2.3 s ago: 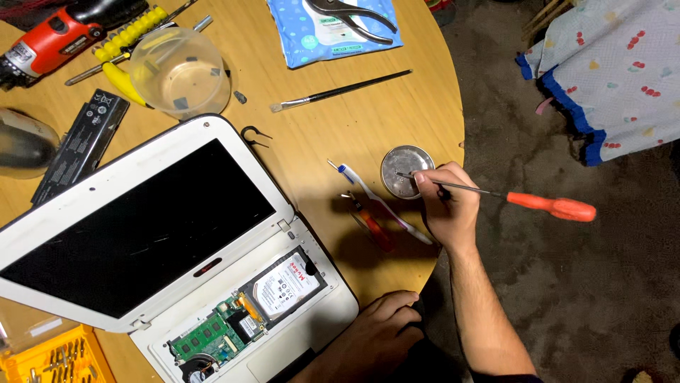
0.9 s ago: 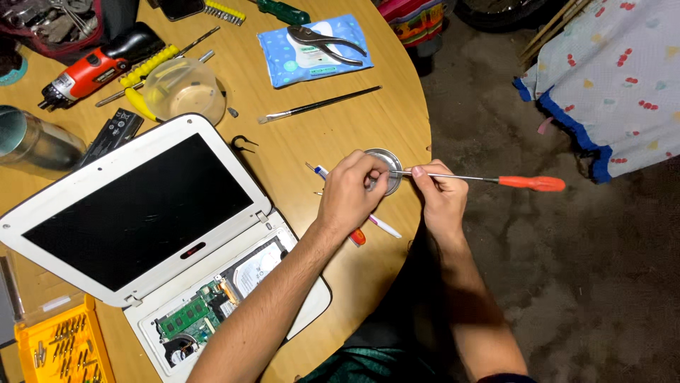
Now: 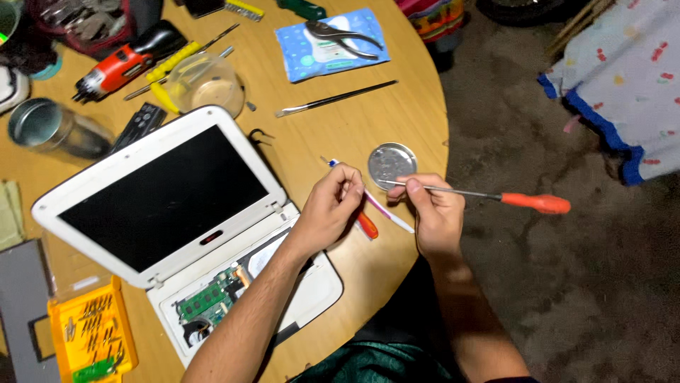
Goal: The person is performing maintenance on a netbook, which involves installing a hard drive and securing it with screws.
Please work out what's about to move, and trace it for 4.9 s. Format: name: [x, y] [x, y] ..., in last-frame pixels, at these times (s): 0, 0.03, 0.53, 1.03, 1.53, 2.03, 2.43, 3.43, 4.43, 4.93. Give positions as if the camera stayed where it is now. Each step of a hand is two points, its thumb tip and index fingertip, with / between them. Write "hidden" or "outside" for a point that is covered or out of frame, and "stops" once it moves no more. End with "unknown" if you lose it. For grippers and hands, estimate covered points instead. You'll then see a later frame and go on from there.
long screwdriver with orange-red handle: [505, 198] [499, 200] [385, 247] [356, 263] [362, 240] [372, 250] [377, 252] [384, 241] [405, 231] [410, 225]
left hand: [359, 191]/[360, 193] [354, 194]/[355, 195] [264, 257]/[266, 260] [248, 272]/[244, 264] [247, 271]/[243, 268] [250, 271]/[250, 269] [250, 271]/[250, 270] [257, 276]/[254, 273] [274, 281]/[251, 253] [291, 272]/[281, 279]
right hand: [410, 183]/[398, 181] [405, 186]/[392, 185] [289, 252]/[280, 251] [268, 265]/[259, 267] [289, 251]/[276, 257] [287, 259]/[278, 262] [291, 258]/[282, 260] [305, 256]/[298, 258] [333, 243]/[324, 258] [331, 246]/[328, 252]

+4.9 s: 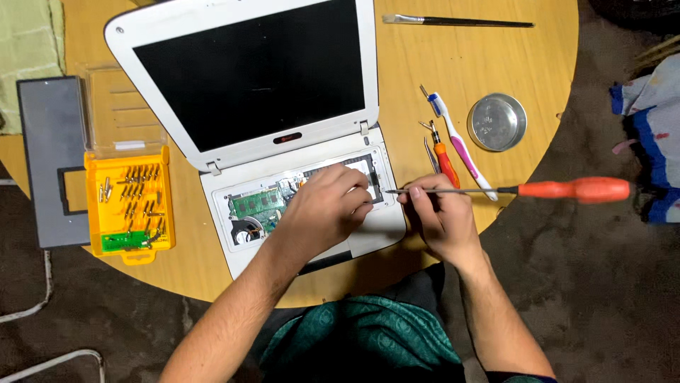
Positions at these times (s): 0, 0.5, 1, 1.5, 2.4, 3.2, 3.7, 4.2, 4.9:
long screwdriver with orange-red handle: [522, 189] [504, 182] [484, 172] [469, 171] [445, 156] [561, 134] [575, 140] [578, 142] [580, 144]
left hand: [370, 201]/[358, 204] [359, 197]/[351, 206] [358, 196]/[359, 198] [408, 194]/[407, 171] [413, 183]/[417, 175] [390, 198]/[401, 185] [406, 195]/[410, 190] [404, 192]/[405, 187] [402, 193]/[404, 190]
right hand: [414, 188]/[407, 193] [405, 186]/[401, 187] [397, 185]/[396, 185] [392, 182]/[400, 186] [389, 187]/[403, 182] [430, 179]/[444, 169] [448, 176]/[464, 169] stops

